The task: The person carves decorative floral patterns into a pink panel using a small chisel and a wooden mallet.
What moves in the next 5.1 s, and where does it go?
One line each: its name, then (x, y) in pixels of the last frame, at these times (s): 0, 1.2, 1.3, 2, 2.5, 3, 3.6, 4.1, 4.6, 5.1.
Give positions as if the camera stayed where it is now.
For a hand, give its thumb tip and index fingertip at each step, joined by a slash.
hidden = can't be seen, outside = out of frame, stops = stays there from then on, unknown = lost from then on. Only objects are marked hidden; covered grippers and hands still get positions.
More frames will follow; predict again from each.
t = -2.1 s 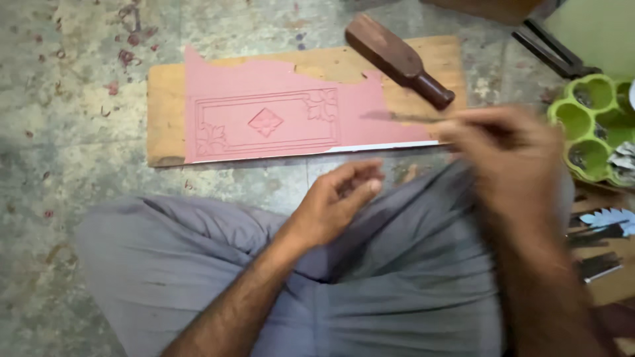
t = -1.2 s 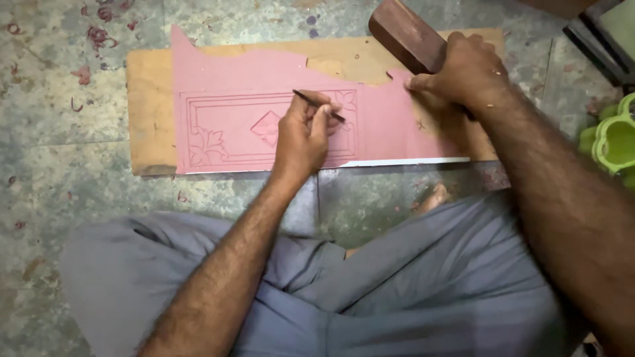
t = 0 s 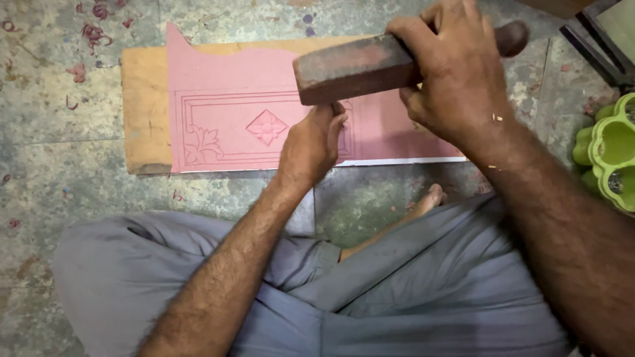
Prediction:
dark wooden mallet: (397, 61) (399, 43) (397, 42) (387, 40) (381, 40) (377, 37) (315, 55) (201, 62) (195, 59) (203, 77)
thin metal chisel: (335, 108) (293, 78) (294, 78) (311, 85) (310, 82) (299, 80) (132, 104) (139, 106) (148, 107) (152, 111)
left hand: (343, 118)/(340, 109) (299, 87)/(297, 72) (298, 87)/(300, 73) (309, 98)/(311, 95) (308, 93)/(310, 81) (295, 86)/(295, 76) (145, 113)/(144, 110) (150, 108)/(144, 104) (155, 106)/(149, 102) (166, 107)/(157, 96)
right hand: (411, 74)/(395, 33) (398, 71)/(411, 11) (400, 73)/(411, 14) (387, 65)/(406, 7) (384, 66)/(384, 6) (378, 66)/(377, 7) (321, 80)/(306, 24) (227, 88)/(183, 31) (219, 84)/(178, 20) (220, 85)/(178, 38)

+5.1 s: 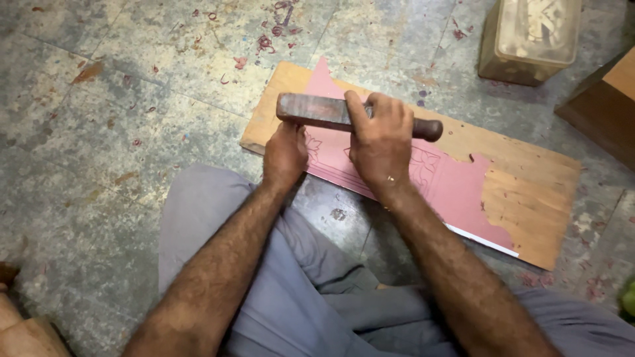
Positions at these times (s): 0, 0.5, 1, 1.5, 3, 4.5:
dark wooden mallet: (349, 116) (347, 117) (355, 108) (354, 107) (353, 107) (362, 115)
thin metal chisel: (290, 127) (292, 131) (293, 134) (299, 139) (302, 138) (311, 143)
left hand: (301, 128)/(298, 119) (300, 130)/(296, 119) (301, 141)/(298, 134) (300, 146)/(302, 138) (302, 147)/(306, 144) (313, 149)/(312, 146)
right hand: (356, 125)/(354, 88) (349, 137)/(354, 91) (358, 123)/(364, 80) (355, 126)/(367, 82) (353, 127)/(369, 80) (370, 134)/(363, 92)

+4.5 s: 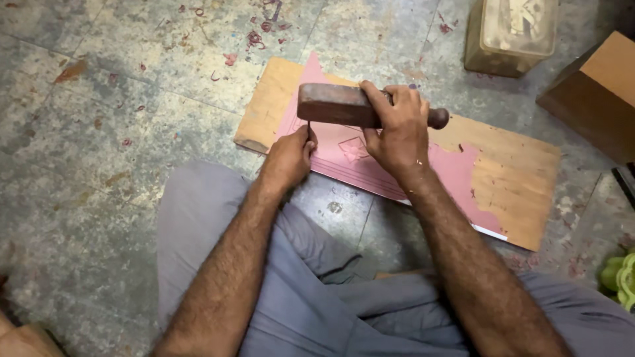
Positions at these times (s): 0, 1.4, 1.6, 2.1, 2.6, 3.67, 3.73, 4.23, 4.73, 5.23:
dark wooden mallet: (363, 107) (434, 125) stops
thin metal chisel: (309, 135) (346, 172) (371, 184) (391, 163) outside hidden hidden hidden hidden hidden
left hand: (310, 141)/(310, 138) (330, 182)/(328, 191) (332, 179)/(335, 180) (333, 171)/(336, 168) (291, 190)/(286, 188) (315, 227)/(319, 213) (315, 229)/(323, 220) (320, 228)/(308, 228) (352, 249)/(343, 245) (359, 157)/(375, 159)
right hand: (369, 126)/(364, 84) (348, 211)/(350, 200) (369, 212)/(368, 215) (393, 200)/(392, 211) outside outside outside outside unknown

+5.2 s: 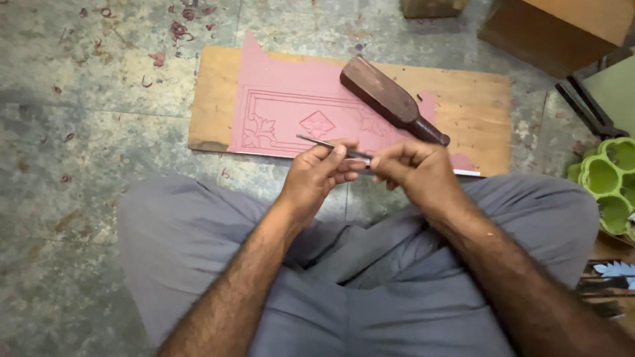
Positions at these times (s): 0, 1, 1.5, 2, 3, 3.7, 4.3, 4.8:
dark wooden mallet: (391, 99) (451, 71) (523, 91) (462, 79) (439, 89) (426, 51) (419, 42) (407, 63)
thin dark metal chisel: (337, 149) (361, 116) (369, 113) (381, 121) (368, 116) (324, 91) (337, 94) (306, 100)
left hand: (345, 151)/(357, 147) (374, 115)/(372, 117) (377, 122)/(377, 117) (383, 132)/(384, 125) (372, 123)/(374, 118) (336, 91)/(330, 88) (346, 95)/(341, 94) (349, 93)/(345, 90)
right hand: (384, 155)/(381, 157) (433, 53)/(446, 57) (499, 99)/(522, 71) (462, 105)/(489, 59) (440, 112)/(434, 64) (421, 81)/(431, 27) (420, 76)/(427, 14) (413, 81)/(400, 36)

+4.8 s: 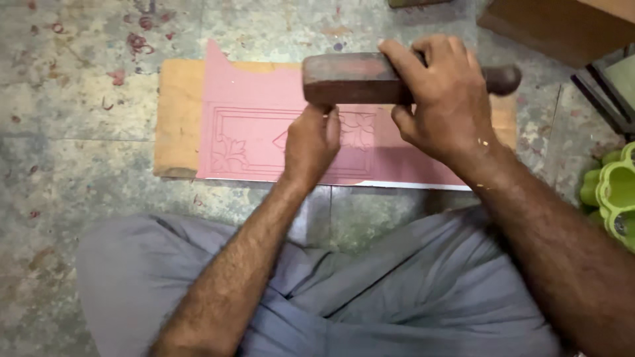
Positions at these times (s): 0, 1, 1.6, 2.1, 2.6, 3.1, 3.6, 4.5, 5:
dark wooden mallet: (397, 79) (294, 73) (293, 67) (289, 88) (286, 63) (282, 62) (253, 61) (347, 40) (451, 67)
thin dark metal chisel: (282, 117) (210, 130) (219, 131) (225, 128) (172, 108) (189, 100) (196, 102) (142, 97) (130, 86)
left hand: (331, 109)/(327, 104) (226, 133)/(216, 131) (232, 137)/(222, 131) (232, 137)/(224, 127) (188, 111)/(176, 105) (193, 111)/(196, 103) (197, 113)/(200, 106) (164, 104)/(155, 95) (155, 90)/(146, 82)
right hand: (405, 100)/(387, 48) (302, 104)/(289, 46) (302, 104)/(292, 43) (300, 119)/(271, 65) (294, 95)/(273, 34) (292, 96)/(271, 34) (263, 95)/(253, 30) (337, 78)/(353, 27) (428, 86)/(449, 63)

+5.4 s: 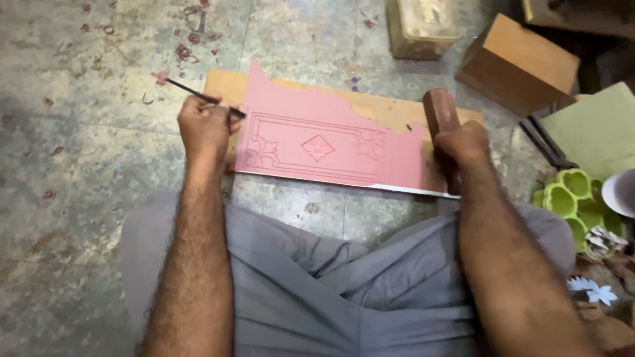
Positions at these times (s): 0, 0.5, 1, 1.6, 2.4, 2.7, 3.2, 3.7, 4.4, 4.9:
dark wooden mallet: (446, 137) (455, 134) (455, 134) (455, 134) (455, 134) (455, 134) (455, 134) (457, 138) (495, 141) (528, 144)
thin dark metal chisel: (205, 97) (346, 222) (483, 273) (624, 326) hidden hidden hidden hidden hidden hidden
thin metal chisel: hidden hidden hidden hidden hidden hidden hidden (464, 106) (475, 116) (483, 123)
left hand: (227, 107)/(224, 100) (350, 224)/(349, 230) (304, 149)/(303, 148) (316, 181)/(313, 174) (237, 145)/(232, 136) (212, 151)/(202, 148) (216, 160)/(188, 135) (206, 151)/(187, 139) (203, 149)/(183, 139) (205, 149)/(180, 137)
right hand: (437, 138)/(452, 132) (362, 214)/(356, 197) (627, 221)/(618, 208) (620, 328)/(604, 326) (474, 206)/(471, 204) (424, 199)/(422, 193) (467, 112)/(473, 102) (440, 132)/(471, 131) (466, 138)/(484, 148) (461, 138)/(473, 147)

